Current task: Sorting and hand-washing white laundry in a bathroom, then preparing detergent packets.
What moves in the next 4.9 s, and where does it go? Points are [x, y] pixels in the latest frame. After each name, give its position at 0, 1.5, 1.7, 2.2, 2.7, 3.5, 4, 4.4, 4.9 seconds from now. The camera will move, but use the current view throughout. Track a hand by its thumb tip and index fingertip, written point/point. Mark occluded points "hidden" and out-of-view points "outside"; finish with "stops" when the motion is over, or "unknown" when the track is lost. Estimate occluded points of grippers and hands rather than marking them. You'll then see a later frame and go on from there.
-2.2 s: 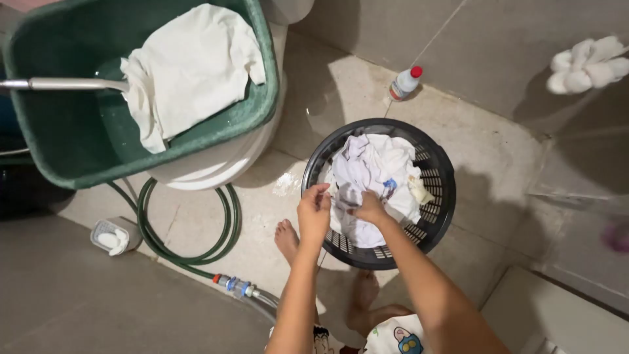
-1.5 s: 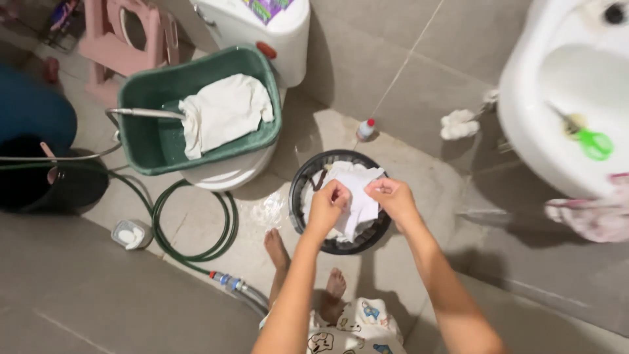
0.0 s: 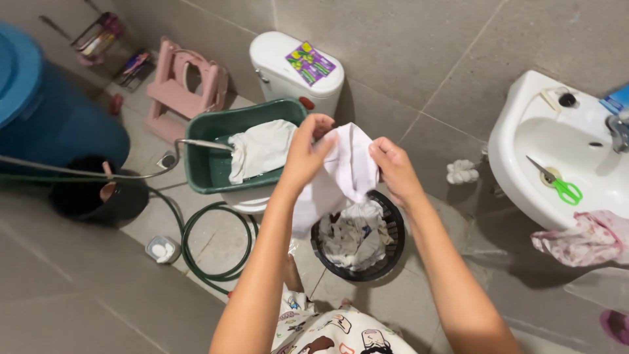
white shirt with maroon print: [342, 169] [302, 278] [292, 339] outside outside outside outside outside [311, 327]
left hand: [338, 140]/[334, 128] [306, 319]/[283, 307] outside outside outside outside outside outside outside
right hand: [368, 150]/[365, 155] [291, 238]/[287, 229] [266, 330]/[253, 321] outside outside outside [344, 332]/[334, 325] [282, 340]/[272, 353] [353, 247]/[352, 242]

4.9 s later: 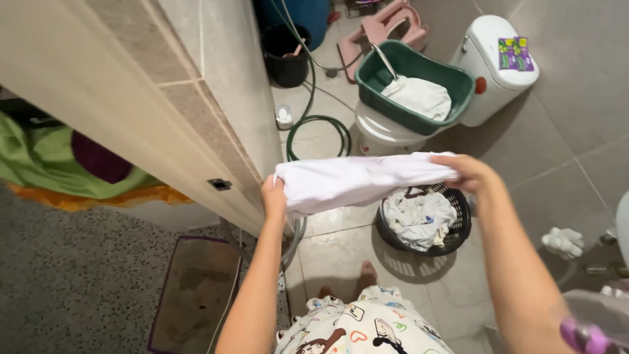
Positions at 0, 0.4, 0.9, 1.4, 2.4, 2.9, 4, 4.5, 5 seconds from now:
white shirt with maroon print: [359, 180] [388, 186] [429, 157] [434, 99] [422, 26] [439, 43] outside [606, 204] [602, 201]
left hand: [281, 180]/[287, 180] [299, 159]/[304, 160] [382, 176]/[382, 151] [428, 78]/[433, 86] outside [440, 17]/[446, 24] outside outside outside/[627, 192]
right hand: [433, 158]/[432, 161] [492, 155]/[491, 155] [461, 108]/[453, 102] [462, 100]/[465, 87] [423, 51]/[435, 40] [467, 63]/[470, 67] outside outside outside

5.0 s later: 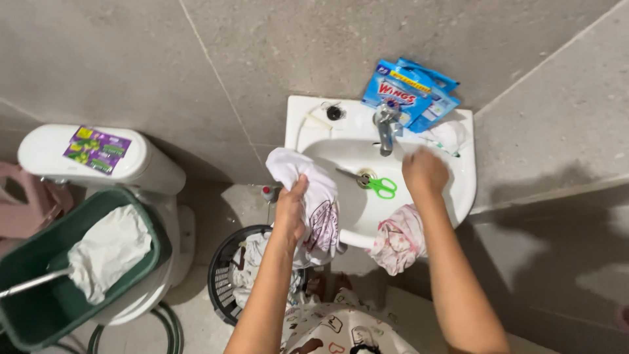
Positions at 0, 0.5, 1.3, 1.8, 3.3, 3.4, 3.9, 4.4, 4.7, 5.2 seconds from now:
white shirt with maroon print: [313, 202] [328, 192] [341, 192] [347, 187] [342, 195] [342, 195] [342, 195] [344, 194] [337, 197] [330, 198]
green-handled scissors: [371, 183] [372, 191] [349, 111] stops
left hand: [305, 175]/[311, 171] [319, 158]/[324, 154] [335, 154]/[343, 152] [341, 149]/[349, 147] [334, 156]/[341, 154] [334, 157]/[342, 154] [333, 157]/[342, 154] [333, 152]/[345, 150] [320, 151]/[332, 147] [307, 156]/[317, 151]
right hand: [407, 155]/[415, 158] [381, 202]/[379, 193] [386, 99]/[405, 86] [381, 107]/[399, 100] [415, 176]/[413, 178] [414, 177]/[411, 179] [398, 199]/[393, 196] [365, 205]/[356, 186] [372, 182]/[367, 182] [357, 180]/[347, 179]

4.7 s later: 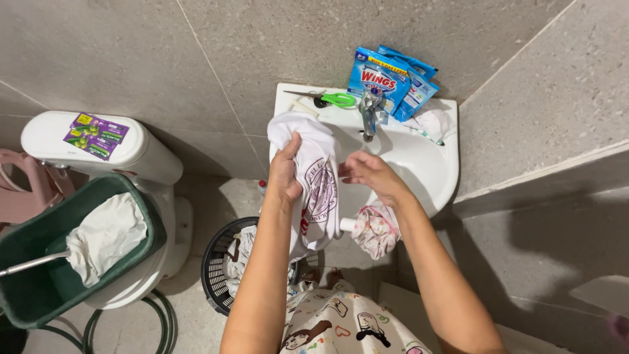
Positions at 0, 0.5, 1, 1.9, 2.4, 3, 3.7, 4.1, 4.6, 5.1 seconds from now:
white shirt with maroon print: [313, 179] [309, 181] [238, 193] [293, 170] [277, 165] [293, 173] [303, 166] [305, 173] [155, 185] [87, 234]
pink floral cloth: [376, 230] [376, 230] [376, 230] [376, 230] [376, 230] [376, 230] [376, 230] [367, 218] [81, 250] hidden
left hand: [296, 133]/[310, 130] [284, 137]/[295, 134] [196, 193]/[209, 184] [275, 134]/[281, 130] [268, 134]/[277, 130] [329, 132]/[333, 129] [322, 139]/[327, 139] [279, 159]/[286, 155] [58, 197]/[82, 193] [26, 231]/[33, 231]
right hand: [348, 166]/[344, 166] [334, 164]/[325, 163] [373, 108]/[380, 98] [384, 119]/[386, 121] [358, 151]/[345, 148] [363, 109]/[376, 96] [364, 117]/[386, 121] [351, 200]/[355, 186] [98, 215]/[107, 203] [19, 240]/[14, 229]

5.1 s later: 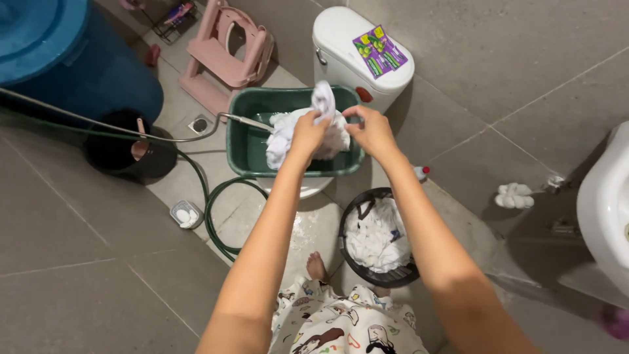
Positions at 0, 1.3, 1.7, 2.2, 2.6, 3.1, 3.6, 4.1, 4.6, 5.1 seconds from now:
white shirt with maroon print: [300, 133] [299, 155] [299, 155] [299, 155] [299, 155] [299, 155] [299, 155] [299, 155] hidden hidden
cream white garment: hidden [359, 240] [357, 240] [402, 233] [382, 193] [309, 121] [313, 132] [319, 121] [298, 143] [298, 143]
left hand: [330, 116]/[326, 118] [362, 248]/[364, 246] [355, 251]/[358, 248] [402, 253]/[399, 246] [350, 189]/[351, 189] [190, 118]/[181, 113] [288, 134]/[281, 118] [288, 79]/[285, 72] [328, 160]/[327, 151] [379, 234]/[378, 232]
right hand: [346, 125]/[346, 114] [374, 266]/[373, 254] [377, 252]/[377, 245] [457, 250]/[448, 242] [483, 201]/[474, 194] [444, 97]/[438, 94] [313, 70]/[306, 68] [348, 78]/[346, 78] [370, 170]/[369, 164] [402, 259]/[402, 254]

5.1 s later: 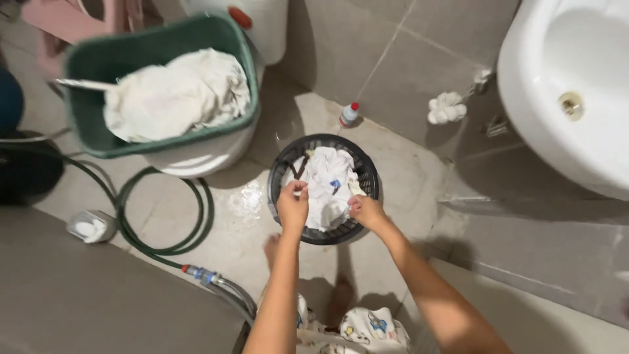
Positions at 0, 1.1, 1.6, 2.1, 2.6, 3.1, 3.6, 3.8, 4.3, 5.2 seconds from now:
white garment with blue print: [329, 185] [331, 214] [291, 148] [164, 79] [173, 80] [171, 87] stops
bunch of white and pale yellow clothes: hidden hidden hidden [337, 185] [337, 185] [337, 185] [337, 185] [337, 185] [341, 188] [325, 220]
left hand: [305, 187]/[303, 185] [299, 216]/[302, 217] [229, 129]/[261, 122] [48, 19]/[68, 24] [144, 61]/[139, 57] [131, 49]/[121, 39] [282, 155]/[277, 149] [308, 194]/[305, 191] [328, 205]/[321, 201] [306, 201]/[311, 192]
right hand: [348, 209]/[348, 204] [355, 211]/[359, 199] [295, 149]/[291, 125] [145, 29]/[133, 10] outside outside [330, 143]/[328, 131] [353, 196]/[354, 182] [341, 199]/[352, 167] [347, 244]/[340, 223]

